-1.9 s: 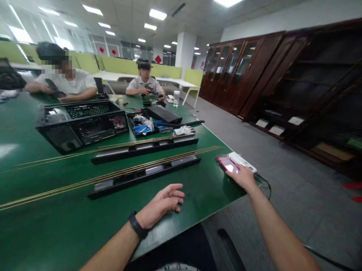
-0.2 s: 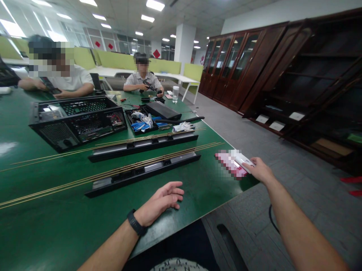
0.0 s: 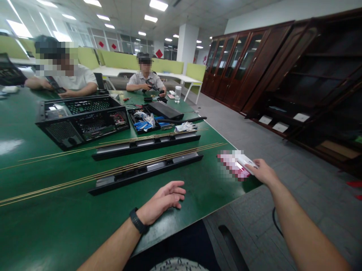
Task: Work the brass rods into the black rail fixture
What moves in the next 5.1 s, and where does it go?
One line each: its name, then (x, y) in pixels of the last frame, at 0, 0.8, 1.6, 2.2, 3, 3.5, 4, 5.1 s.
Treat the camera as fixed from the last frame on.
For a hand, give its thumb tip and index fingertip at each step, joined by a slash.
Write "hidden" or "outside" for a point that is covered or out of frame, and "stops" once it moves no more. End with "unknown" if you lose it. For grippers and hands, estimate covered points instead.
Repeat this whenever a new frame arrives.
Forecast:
long thin brass rod: (128, 169) (128, 169) (136, 165) (134, 166) (144, 164) (132, 167) (132, 168) (138, 163)
left hand: (181, 197)/(185, 184) (178, 194)/(182, 183) (154, 175)/(157, 166) (144, 169)/(147, 160) (144, 169)/(146, 160) (145, 169)/(145, 160) (145, 168)/(146, 161) (148, 164)/(149, 157)
right hand: (245, 163)/(253, 161) (200, 148)/(198, 153) (197, 148)/(195, 154) (192, 149)/(192, 154) (203, 148)/(203, 151) (190, 150)/(190, 153) (192, 150)/(191, 153) (193, 149)/(192, 152)

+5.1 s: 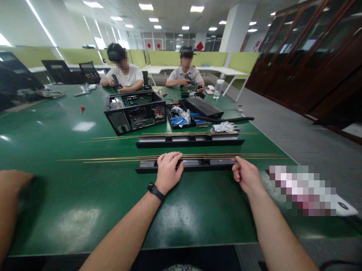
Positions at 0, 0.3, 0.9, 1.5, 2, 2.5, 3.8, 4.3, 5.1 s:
long thin brass rod: (173, 159) (174, 159) (173, 158) (167, 159) (166, 159) (166, 158) (173, 159) stops
right hand: (235, 156)/(233, 159) (237, 155)/(236, 159) (242, 156)/(239, 160) (259, 157)/(251, 166) (270, 155)/(259, 163) (267, 154)/(258, 163) (236, 155)/(234, 159) (235, 155)/(236, 160) (228, 155)/(226, 159)

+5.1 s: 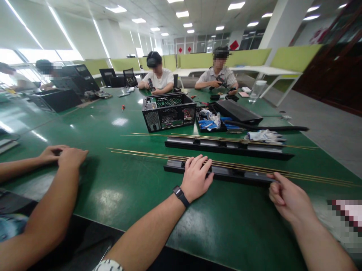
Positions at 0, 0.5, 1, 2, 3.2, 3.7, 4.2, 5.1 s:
right hand: (271, 171)/(266, 175) (271, 171)/(265, 174) (270, 171)/(264, 174) (291, 172)/(287, 178) (277, 173)/(271, 177) (280, 173)/(275, 176) (279, 173)/(274, 176) (274, 173)/(269, 175)

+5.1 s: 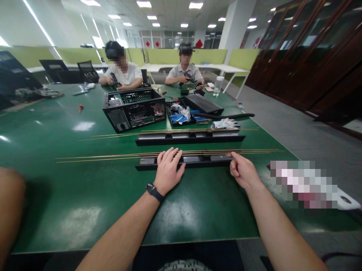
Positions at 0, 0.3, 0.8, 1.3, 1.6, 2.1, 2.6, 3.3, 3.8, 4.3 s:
long thin brass rod: (170, 156) (171, 156) (170, 156) (170, 155) (170, 156) (176, 154) (170, 156) (176, 156) (178, 155) (169, 156)
right hand: (231, 152)/(228, 155) (231, 152)/(228, 155) (231, 154)/(228, 156) (232, 152)/(228, 155) (232, 151)/(230, 155) (246, 149)/(245, 154) (232, 152)/(229, 156) (247, 152)/(245, 155) (250, 151)/(248, 155) (231, 153)/(227, 156)

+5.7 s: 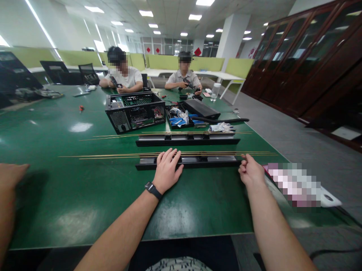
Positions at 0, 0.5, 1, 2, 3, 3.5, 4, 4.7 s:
long thin brass rod: (178, 156) (169, 157) (168, 157) (166, 156) (169, 158) (175, 158) (182, 157) (176, 157)
right hand: (245, 152)/(244, 156) (228, 154)/(226, 157) (226, 153)/(224, 156) (221, 154)/(217, 159) (222, 155)/(219, 162) (230, 155)/(230, 158) unknown

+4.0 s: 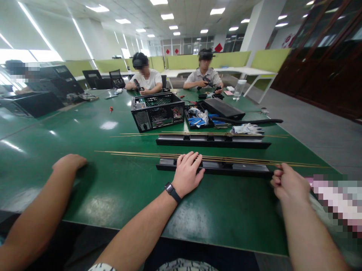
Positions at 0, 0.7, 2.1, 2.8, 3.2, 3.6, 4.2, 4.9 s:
long thin brass rod: (203, 159) (195, 159) (186, 159) (188, 159) (195, 160) (198, 159) (192, 160) (185, 159)

